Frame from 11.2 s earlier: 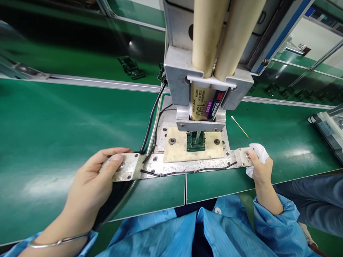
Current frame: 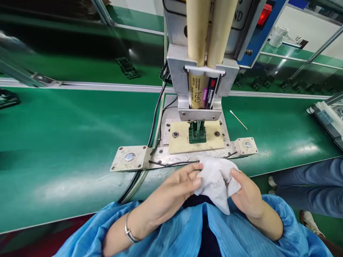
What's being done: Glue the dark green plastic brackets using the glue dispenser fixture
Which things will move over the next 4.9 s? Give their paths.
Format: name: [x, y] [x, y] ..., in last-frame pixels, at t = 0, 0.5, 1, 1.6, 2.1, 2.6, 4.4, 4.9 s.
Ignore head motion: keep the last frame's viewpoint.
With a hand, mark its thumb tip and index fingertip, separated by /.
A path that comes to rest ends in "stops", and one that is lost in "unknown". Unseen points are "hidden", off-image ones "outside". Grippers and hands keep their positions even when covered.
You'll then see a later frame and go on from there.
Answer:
white wiping cloth: [217, 181] [209, 175] [204, 172] [204, 188] [222, 189] [271, 147] hidden hidden
left hand: [201, 173]/[206, 168] [190, 165]/[192, 163] [183, 171]/[186, 170] [193, 173]/[193, 161] [216, 197]/[219, 204] [193, 174]/[198, 172] [61, 63]/[50, 59] [26, 157]/[14, 143]
right hand: [228, 168]/[211, 170] [219, 180]/[210, 166] [214, 180]/[210, 166] [212, 206]/[207, 200] [221, 195]/[214, 199] [262, 150]/[269, 147] unknown

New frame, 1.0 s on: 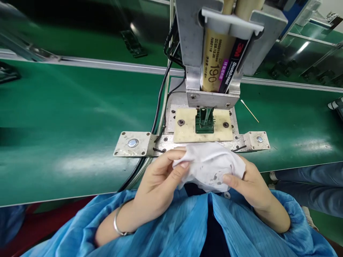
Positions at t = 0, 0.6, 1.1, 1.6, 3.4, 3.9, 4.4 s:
white wiping cloth: [210, 166] [211, 184] [228, 184] [289, 144] hidden hidden [274, 140]
left hand: [188, 163]/[191, 163] [198, 167]/[200, 154] [222, 192]/[224, 199] [198, 167]/[204, 166] [49, 30]/[37, 24] [25, 135]/[12, 120] unknown
right hand: [221, 175]/[217, 160] [218, 203]/[212, 195] [230, 194]/[220, 195] [279, 146]/[285, 144] unknown

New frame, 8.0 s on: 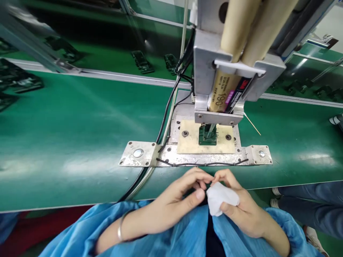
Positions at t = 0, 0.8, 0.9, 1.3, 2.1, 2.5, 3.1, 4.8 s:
white wiping cloth: [221, 198] [217, 201] [221, 202] [238, 193] [288, 157] [285, 155] [299, 172] hidden
dark green plastic bracket: [208, 135] [208, 135] [208, 135] [208, 135] [208, 135] [208, 131] [198, 160] hidden
left hand: [201, 192]/[211, 188] [214, 192]/[213, 188] [217, 196]/[213, 192] [217, 199]/[214, 199] [188, 163]/[188, 158] [213, 143]/[214, 126] [207, 170]/[205, 154] unknown
right hand: [223, 206]/[216, 202] [219, 222]/[221, 219] [225, 227]/[218, 218] [235, 212]/[231, 201] [276, 150]/[280, 152] [277, 149]/[275, 158] [281, 167]/[284, 177] unknown

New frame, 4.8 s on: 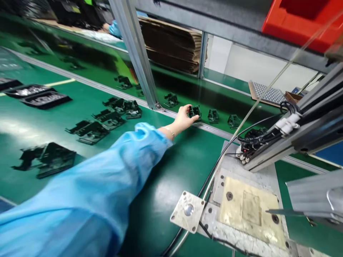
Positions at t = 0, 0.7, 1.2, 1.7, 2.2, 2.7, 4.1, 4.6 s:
dark green plastic bracket: [171, 100] [176, 98] [218, 203] [261, 203] stops

